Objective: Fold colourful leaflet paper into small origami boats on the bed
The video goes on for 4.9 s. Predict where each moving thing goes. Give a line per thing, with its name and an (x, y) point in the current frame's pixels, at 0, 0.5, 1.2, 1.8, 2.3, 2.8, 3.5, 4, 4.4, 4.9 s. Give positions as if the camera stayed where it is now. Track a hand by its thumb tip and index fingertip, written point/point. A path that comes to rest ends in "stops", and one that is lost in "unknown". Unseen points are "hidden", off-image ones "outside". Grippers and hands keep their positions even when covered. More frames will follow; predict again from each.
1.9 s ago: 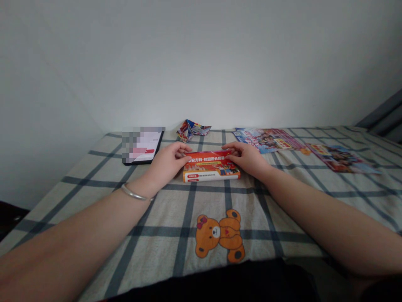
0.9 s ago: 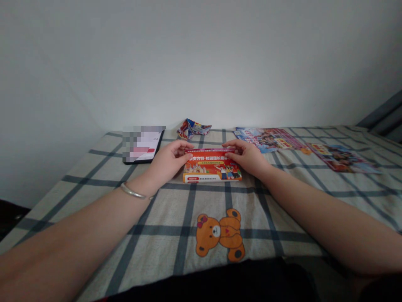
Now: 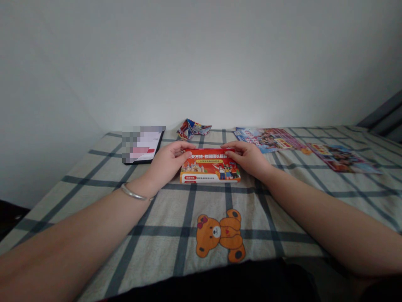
left hand: (193, 154)/(195, 149) (192, 153)/(194, 150) (190, 156)/(195, 156) (192, 157)/(194, 157) (189, 157)/(191, 150) (193, 158)/(195, 159) (197, 166)/(195, 160) (196, 165)/(201, 167) (196, 169)/(200, 167) (204, 173)/(198, 167)
right hand: (225, 153)/(221, 149) (225, 153)/(222, 150) (226, 155)/(223, 154) (226, 155)/(223, 154) (226, 156)/(223, 154) (226, 156)/(220, 157) (223, 165)/(219, 162) (220, 168)/(218, 166) (219, 170)/(219, 168) (216, 171)/(221, 168)

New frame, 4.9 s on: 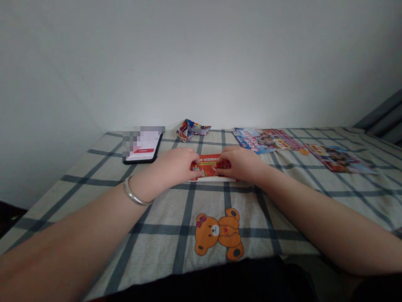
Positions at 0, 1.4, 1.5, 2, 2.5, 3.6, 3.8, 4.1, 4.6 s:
left hand: (203, 173)/(197, 167) (210, 175)/(197, 165) (210, 175)/(197, 166) (211, 178)/(197, 167) (210, 179)/(198, 166) (194, 184)/(197, 164) (193, 184)/(197, 165) (190, 185)/(196, 166) (184, 184)/(196, 166)
right hand: (215, 171)/(220, 168) (214, 175)/(221, 165) (214, 175)/(221, 164) (212, 177)/(221, 164) (211, 181)/(221, 164) (225, 181)/(225, 162) (229, 181)/(226, 162) (233, 182)/(225, 162) (234, 182)/(224, 163)

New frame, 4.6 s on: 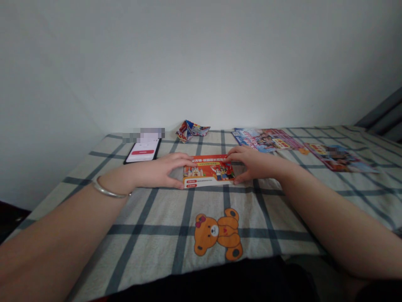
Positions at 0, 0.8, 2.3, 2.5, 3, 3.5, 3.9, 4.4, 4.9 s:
red and orange leaflet: (209, 170) (206, 168) (198, 146) (205, 152) (207, 156) (207, 156) (206, 154) (207, 157) (208, 159)
left hand: (184, 185)/(196, 166) (201, 185)/(201, 168) (183, 150)/(182, 152) (190, 155)/(189, 158) (201, 165)/(201, 166) (191, 163)/(191, 164) (181, 156)/(182, 156) (193, 164)/(191, 162) (194, 168)/(196, 162)
right hand: (233, 182)/(223, 164) (216, 182)/(210, 177) (230, 157)/(228, 157) (223, 157)/(220, 151) (212, 168)/(212, 168) (219, 165)/(219, 167) (224, 161)/(224, 164) (220, 167)/(220, 169) (227, 170)/(225, 170)

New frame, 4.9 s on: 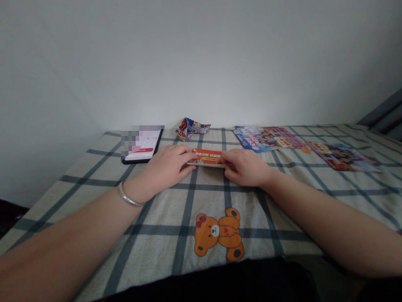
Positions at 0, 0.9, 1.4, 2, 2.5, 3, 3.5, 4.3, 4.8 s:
left hand: (194, 167)/(196, 160) (189, 148)/(193, 157) (189, 151)/(187, 137) (194, 168)/(204, 167) (195, 168)/(204, 168) (195, 175)/(204, 173) (202, 177)/(202, 172) (201, 179)/(203, 176) (201, 175)/(201, 176)
right hand: (227, 169)/(225, 169) (219, 173)/(212, 170) (221, 159)/(218, 137) (230, 153)/(221, 152) (223, 165)/(212, 163) (221, 167)/(216, 169) (220, 167)/(219, 166) (221, 167)/(220, 166) (222, 165)/(218, 160)

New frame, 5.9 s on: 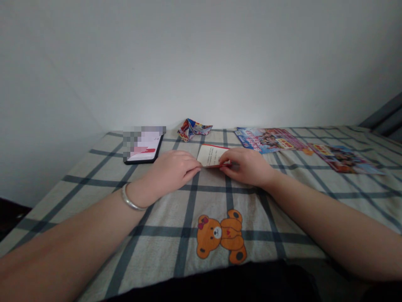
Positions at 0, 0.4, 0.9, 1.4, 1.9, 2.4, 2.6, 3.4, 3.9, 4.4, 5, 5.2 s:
red and orange leaflet: (212, 157) (213, 160) (214, 164) (218, 159) (216, 162) (216, 163) (216, 163) (215, 163) stops
left hand: (200, 170)/(200, 170) (203, 176)/(205, 168) (203, 176)/(205, 165) (202, 165)/(201, 147) (204, 162)/(208, 152) (205, 164)/(208, 155) (205, 167)/(207, 155) (201, 162)/(205, 155) (202, 160)/(203, 148) (202, 160)/(205, 159) (202, 160)/(204, 149) (201, 160)/(204, 149)
right hand: (223, 168)/(221, 165) (221, 172)/(216, 174) (223, 170)/(221, 171) (223, 158)/(223, 159) (220, 161)/(224, 164) (220, 161)/(219, 158) (221, 162)/(217, 157) (221, 159)/(222, 158) stops

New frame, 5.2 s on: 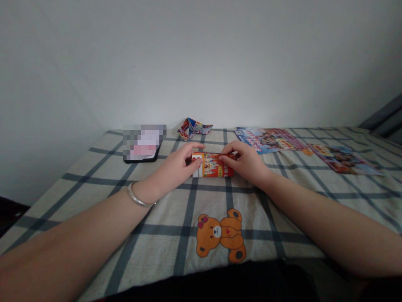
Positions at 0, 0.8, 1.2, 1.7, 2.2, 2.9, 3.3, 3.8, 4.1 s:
red and orange leaflet: (212, 164) (213, 164) (213, 163) (213, 164) (213, 164) (210, 162) (208, 163) (213, 167) (218, 156)
left hand: (202, 159)/(204, 148) (202, 158)/(205, 148) (200, 156)/(204, 148) (201, 158)/(201, 151) (200, 155)/(200, 151) (195, 151)/(196, 148) (194, 149)/(194, 147) (200, 154)/(199, 149) (202, 155)/(198, 157)
right hand: (220, 157)/(223, 158) (220, 157)/(219, 152) (221, 154)/(219, 152) (221, 156)/(218, 152) (221, 156)/(217, 153) (221, 154)/(220, 152) (219, 156)/(222, 155) (217, 158)/(221, 158) (224, 149)/(229, 151)

